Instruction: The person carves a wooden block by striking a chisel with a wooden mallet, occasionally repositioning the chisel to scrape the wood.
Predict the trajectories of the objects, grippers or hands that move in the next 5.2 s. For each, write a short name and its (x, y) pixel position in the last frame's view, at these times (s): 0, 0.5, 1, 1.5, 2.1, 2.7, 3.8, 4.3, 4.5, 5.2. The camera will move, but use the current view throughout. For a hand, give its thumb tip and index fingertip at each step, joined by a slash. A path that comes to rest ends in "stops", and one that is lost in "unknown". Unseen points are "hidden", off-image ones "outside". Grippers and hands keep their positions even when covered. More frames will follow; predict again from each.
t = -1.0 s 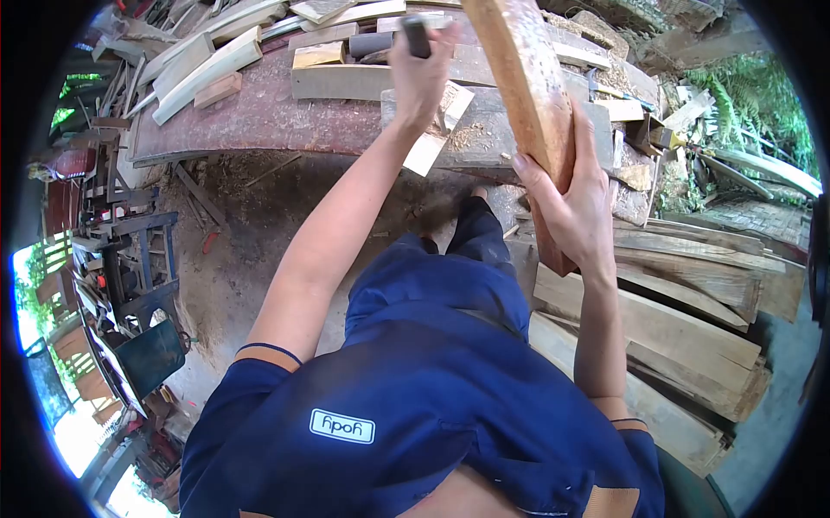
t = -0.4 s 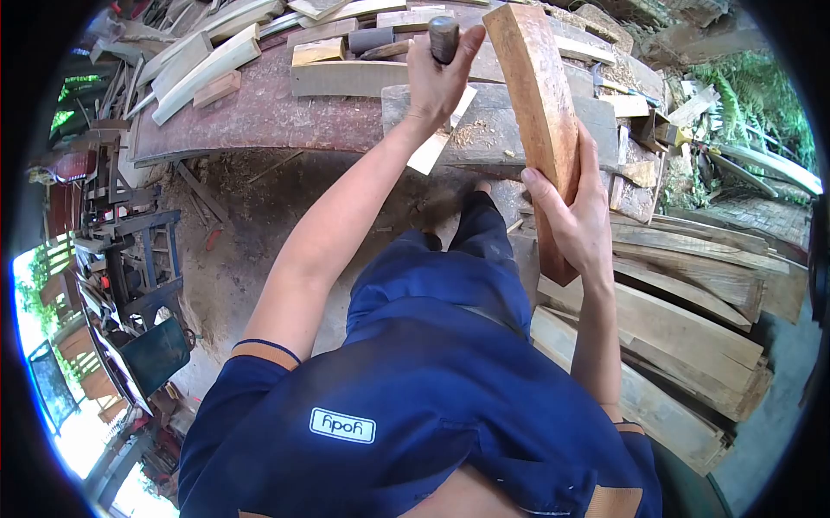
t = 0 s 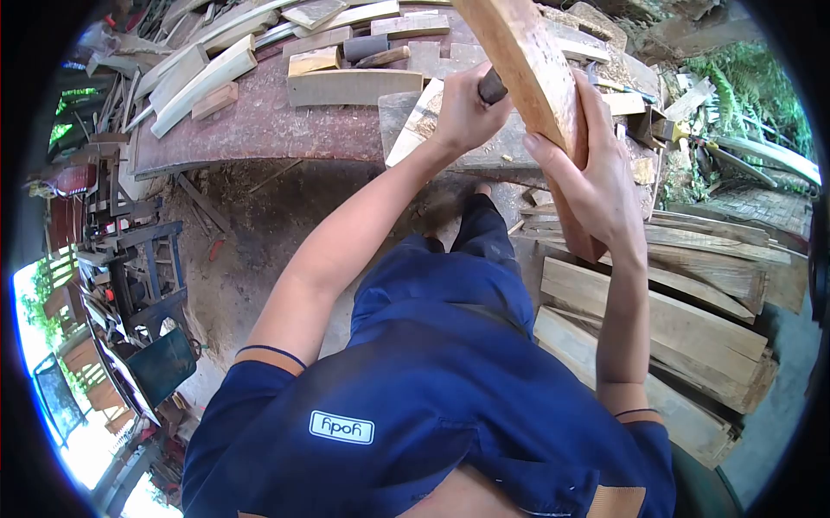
chisel with dark handle: (477, 98) (430, 67) (451, 75) (451, 77) (401, 78) (457, 88) (394, 75) (389, 86) (387, 88) (368, 97)
long wooden mallet bar: (547, 104) (549, 114) (554, 115) (584, 95) (551, 129) (593, 124) (526, 128) (528, 124) (528, 124) (433, 109)
left hand: (517, 90)/(509, 86) (459, 35)/(447, 74) (490, 52)/(470, 72) (483, 60)/(475, 63) (397, 28)/(397, 59) (493, 66)/(483, 78) (402, 33)/(403, 57) (396, 44)/(397, 64) (393, 49)/(394, 69) (420, 88)/(422, 71)
right hand: (533, 134)/(571, 67) (536, 153)/(579, 85) (540, 151)/(576, 102) (555, 112)/(602, 49) (536, 167)/(576, 114) (562, 152)/(612, 89) (512, 175)/(557, 110) (518, 169)/(558, 110) (516, 166)/(557, 106) (453, 161)/(456, 54)

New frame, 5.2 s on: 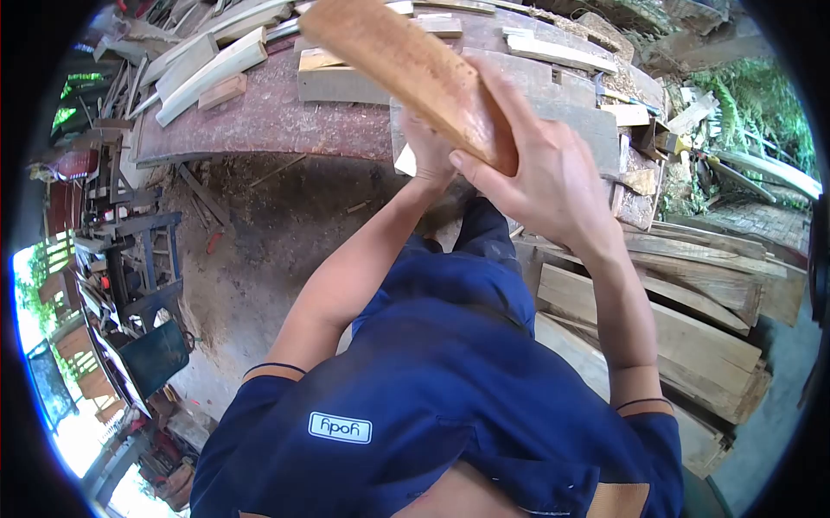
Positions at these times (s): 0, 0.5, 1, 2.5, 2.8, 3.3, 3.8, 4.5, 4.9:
chisel with dark handle: (385, 95) (373, 100) (461, 121) (426, 81) (421, 79) (442, 84) (470, 110) (376, 112) (409, 98)
long wooden mallet bar: (456, 110) (527, 147) (539, 153) (558, 153) (555, 148) (563, 109) (570, 103) (551, 145) (552, 148)
left hand: (438, 89)/(440, 72) (347, 63)/(358, 79) (497, 121)/(493, 110) (435, 28)/(429, 63) (437, 32)/(433, 66) (471, 54)/(460, 83) (498, 97)/(487, 106) (318, 75)/(349, 103) (398, 44)/(405, 83)
right hand: (473, 162)/(482, 58) (516, 180)/(551, 125) (528, 180)/(564, 139) (545, 171)/(577, 146) (544, 167)/(577, 138) (546, 131)/(579, 85) (529, 122)/(570, 33) (534, 185)/(571, 134) (537, 186)/(573, 137)

